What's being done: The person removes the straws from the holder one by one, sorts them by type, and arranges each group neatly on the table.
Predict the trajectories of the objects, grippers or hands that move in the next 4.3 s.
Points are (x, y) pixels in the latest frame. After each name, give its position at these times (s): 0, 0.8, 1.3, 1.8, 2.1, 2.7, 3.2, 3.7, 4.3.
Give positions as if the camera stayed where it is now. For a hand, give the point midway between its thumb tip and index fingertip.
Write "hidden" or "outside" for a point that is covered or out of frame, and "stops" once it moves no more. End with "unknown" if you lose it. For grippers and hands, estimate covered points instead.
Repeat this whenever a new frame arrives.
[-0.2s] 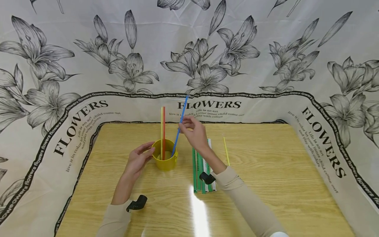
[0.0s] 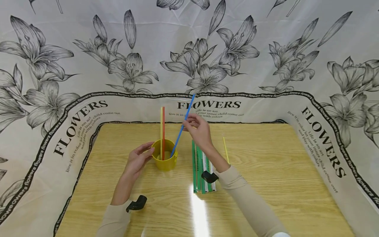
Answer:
blue straw: (183, 126) (202, 126) (212, 132) (221, 136) (224, 142) (232, 152) (234, 160) (234, 161) (232, 164)
yellow straw: (227, 154) (227, 154) (227, 154) (227, 154) (227, 154) (227, 154) (227, 154) (227, 154) (228, 166)
right hand: (191, 119) (211, 117) (221, 123) (227, 128) (231, 132) (237, 142) (239, 149) (239, 149) (236, 153)

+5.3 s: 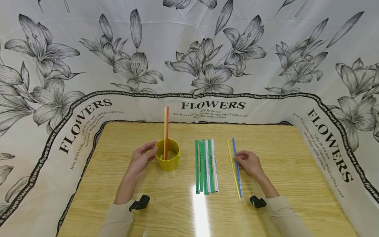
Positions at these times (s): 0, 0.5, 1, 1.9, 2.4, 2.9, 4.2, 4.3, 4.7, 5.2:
right hand: (241, 156) (243, 154) (238, 157) (235, 143) (223, 135) (209, 130) (178, 132) (177, 132) (174, 133) (173, 133)

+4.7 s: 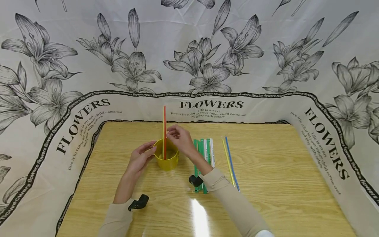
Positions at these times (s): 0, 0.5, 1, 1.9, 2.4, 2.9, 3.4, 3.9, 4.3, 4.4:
red straw: (165, 133) (166, 132) (178, 128) (203, 124) (217, 129) (227, 141) (235, 149) (239, 159) (239, 164) (240, 165)
right hand: (173, 132) (172, 133) (183, 126) (211, 115) (224, 122) (234, 131) (241, 139) (244, 148) (243, 153) (243, 154)

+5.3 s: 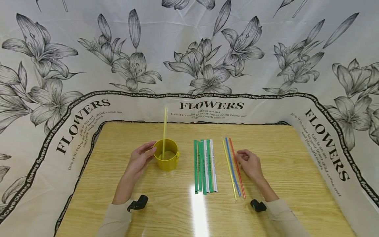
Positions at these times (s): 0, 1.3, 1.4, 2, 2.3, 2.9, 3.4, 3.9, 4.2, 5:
yellow straw: (165, 133) (165, 133) (165, 133) (165, 133) (165, 133) (165, 133) (165, 133) (165, 133) (165, 133) (180, 131)
right hand: (241, 154) (228, 135) (227, 134) (213, 129) (205, 128) (189, 129) (177, 131) (171, 132) (171, 131) (186, 127)

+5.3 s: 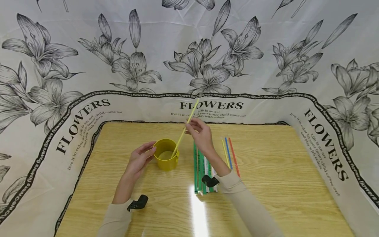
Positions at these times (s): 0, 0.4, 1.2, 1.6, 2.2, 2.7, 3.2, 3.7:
yellow straw: (185, 128) (195, 124) (215, 133) (224, 138) (236, 147) (245, 154) (245, 161) hidden
right hand: (192, 123) (204, 117) (224, 123) (231, 130) (242, 136) (249, 144) (249, 150) unknown

